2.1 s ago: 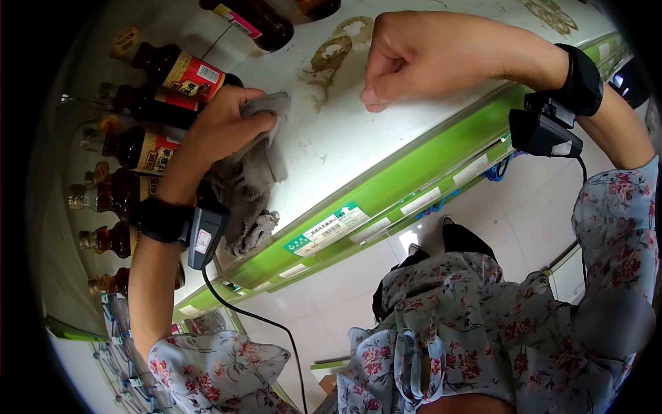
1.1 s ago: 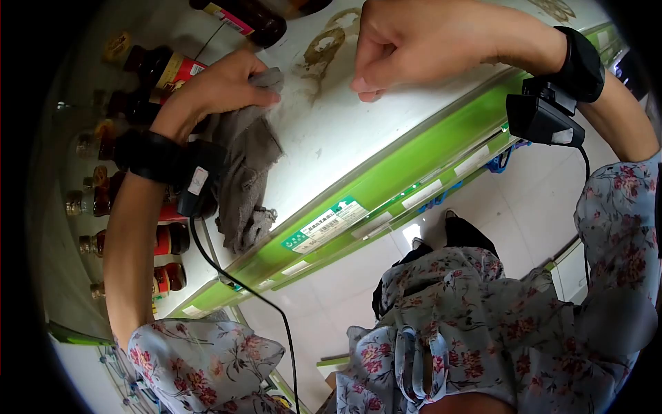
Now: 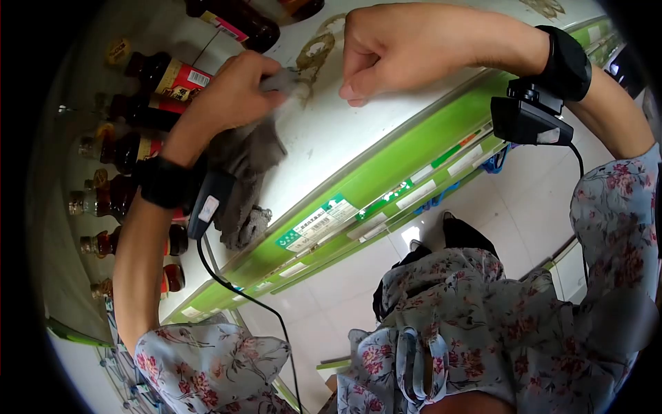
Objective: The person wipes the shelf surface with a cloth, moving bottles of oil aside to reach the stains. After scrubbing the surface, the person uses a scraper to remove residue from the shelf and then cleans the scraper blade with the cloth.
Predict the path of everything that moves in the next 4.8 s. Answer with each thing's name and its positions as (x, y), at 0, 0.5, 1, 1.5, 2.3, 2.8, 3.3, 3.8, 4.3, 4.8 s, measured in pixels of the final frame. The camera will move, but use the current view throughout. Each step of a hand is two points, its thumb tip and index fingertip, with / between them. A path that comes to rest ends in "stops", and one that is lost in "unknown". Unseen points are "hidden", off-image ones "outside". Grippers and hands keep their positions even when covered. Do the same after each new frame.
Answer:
gray cloth: (251, 157) (264, 174) (274, 154) (273, 171) (264, 176) (278, 160) (275, 167) (274, 155) (279, 144) (295, 108)
left hand: (279, 101)/(270, 84) (293, 109)/(281, 92) (301, 86)/(287, 77) (284, 120)/(290, 96) (259, 141)/(281, 120) (265, 145)/(287, 123) (275, 121)/(297, 99) (280, 102)/(302, 81) (295, 83)/(310, 67) (304, 62)/(323, 37)
right hand: (356, 90)/(399, 81) (351, 91)/(391, 91) (352, 90)/(394, 91) (357, 89)/(394, 85) (359, 82)/(395, 80) (356, 88)/(387, 90) (352, 87)/(374, 95) (344, 88)/(371, 94) (356, 103)/(373, 94) (374, 108)/(379, 103)

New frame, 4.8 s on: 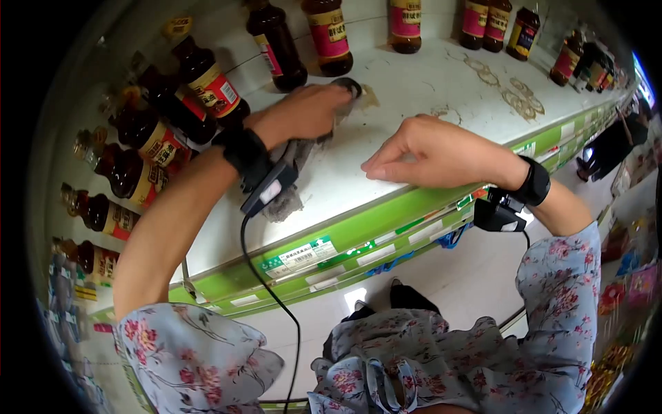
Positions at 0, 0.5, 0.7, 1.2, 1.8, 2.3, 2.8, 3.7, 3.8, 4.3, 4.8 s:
gray cloth: (303, 153) (311, 147) (281, 183) (290, 176) (315, 135) (355, 96) (375, 84) (451, 46) (490, 53) (368, 115) (398, 96)
left hand: (324, 117)/(344, 101) (329, 111)/(347, 94) (310, 138)/(339, 119) (337, 141)/(367, 123) (334, 127)/(371, 106) (355, 21)/(369, 8) (318, 17)/(335, 18) outside (387, 16)/(388, 7) (272, 121)/(285, 109) (278, 112)/(291, 102)
right hand: (378, 176)/(378, 171) (378, 177)/(383, 173) (386, 168)/(400, 172) (383, 169)/(389, 173) (383, 173)/(387, 169) (414, 69)/(400, 49) (468, 14)/(452, 13) outside outside (373, 125)/(364, 113) (385, 85)/(377, 79)

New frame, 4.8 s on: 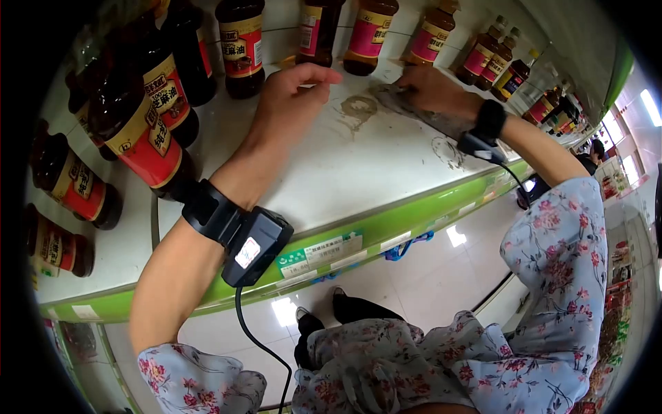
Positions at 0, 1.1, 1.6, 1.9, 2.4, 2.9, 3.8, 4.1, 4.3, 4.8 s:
gray cloth: (414, 109) (477, 152) (473, 153) (490, 154) (495, 133) (484, 92) (436, 164) (431, 139) (365, 144) (347, 128)
left hand: (325, 87)/(337, 82) (347, 100)/(357, 98) (359, 114)/(370, 111) (358, 114)/(370, 110) (407, 97)/(401, 83) (505, 67)/(484, 46) (420, 161)/(453, 171) (437, 146)/(466, 154) (381, 108)/(401, 115) (381, 83)/(386, 81)
right hand: (406, 96)/(397, 87) (482, 154)/(472, 147) (460, 154)/(453, 147) (459, 142)/(461, 136) (488, 103)/(485, 108) (532, 73)/(525, 68) (495, 170)/(488, 159) (493, 170)/(486, 158) (494, 173)/(486, 162) (498, 172)/(492, 162)

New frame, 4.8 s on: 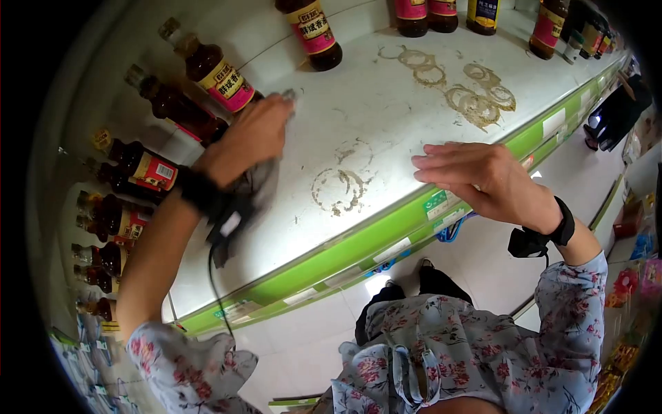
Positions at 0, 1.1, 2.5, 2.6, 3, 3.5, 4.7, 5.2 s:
gray cloth: (259, 186) (363, 107) (461, 120) (466, 125) (472, 124) (468, 119) (344, 122) (361, 141)
left hand: (275, 119)/(287, 108) (412, 74)/(442, 68) (466, 126)/(471, 116) (466, 126)/(474, 116) (472, 130)/(494, 126) (475, 115)/(498, 118) (396, 48)/(405, 44) (425, 94)/(452, 93)
right hand: (446, 183)/(426, 172) (450, 196)/(430, 176) (446, 197)/(425, 180) (448, 194)/(428, 176) (449, 188)/(448, 186) (449, 191)/(444, 184) (446, 189)/(428, 176) (445, 190)/(429, 178)

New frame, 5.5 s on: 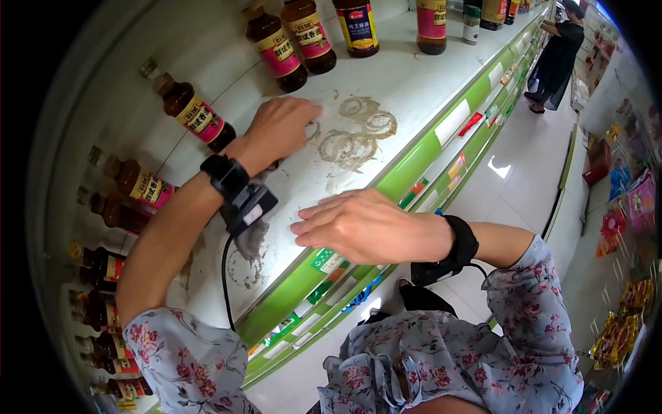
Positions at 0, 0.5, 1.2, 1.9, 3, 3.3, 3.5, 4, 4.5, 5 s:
gray cloth: (261, 191) (263, 205) (251, 166) (250, 170) (289, 201) (286, 207) (303, 180) (303, 167) (281, 187) (290, 174)
left hand: (297, 120)/(315, 113) (311, 147)/(334, 139) (311, 186)/(333, 175) (347, 167)/(356, 162) (358, 148)/(386, 141) (332, 151)/(351, 145) (347, 115)/(362, 113) (337, 101)/(345, 99) (312, 96)/(315, 98) (331, 95)/(343, 95)
right hand: (324, 241)/(311, 236) (331, 235)/(332, 234) (390, 172)/(386, 158) (390, 172)/(385, 163) (402, 158)/(400, 128) (407, 154)/(407, 119) (408, 159)/(401, 127) (409, 154)/(406, 129) stops

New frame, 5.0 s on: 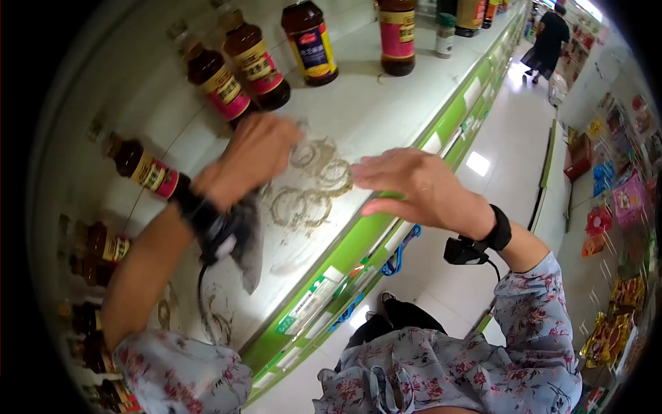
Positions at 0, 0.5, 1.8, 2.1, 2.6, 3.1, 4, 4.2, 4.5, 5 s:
gray cloth: (246, 233) (247, 251) (231, 270) (212, 242) (280, 255) (274, 259) (300, 208) (265, 273) (254, 251) (226, 260)
left hand: (282, 139)/(296, 137) (283, 183)/(297, 178) (281, 186)/(293, 182) (243, 274)/(262, 261) (259, 253)/(272, 241) (259, 264)/(268, 254) (295, 209)/(299, 193) (255, 281)/(268, 268) (255, 260)/(261, 238) (217, 250)/(211, 226)
right hand: (366, 216)/(364, 182) (365, 219)/(359, 187) (367, 219)/(362, 190) (370, 220)/(365, 191) (366, 215)/(362, 187) (368, 221)/(363, 193) (354, 217)/(344, 197) (343, 257)/(328, 241) (289, 247)/(271, 221) (235, 198)/(237, 194)

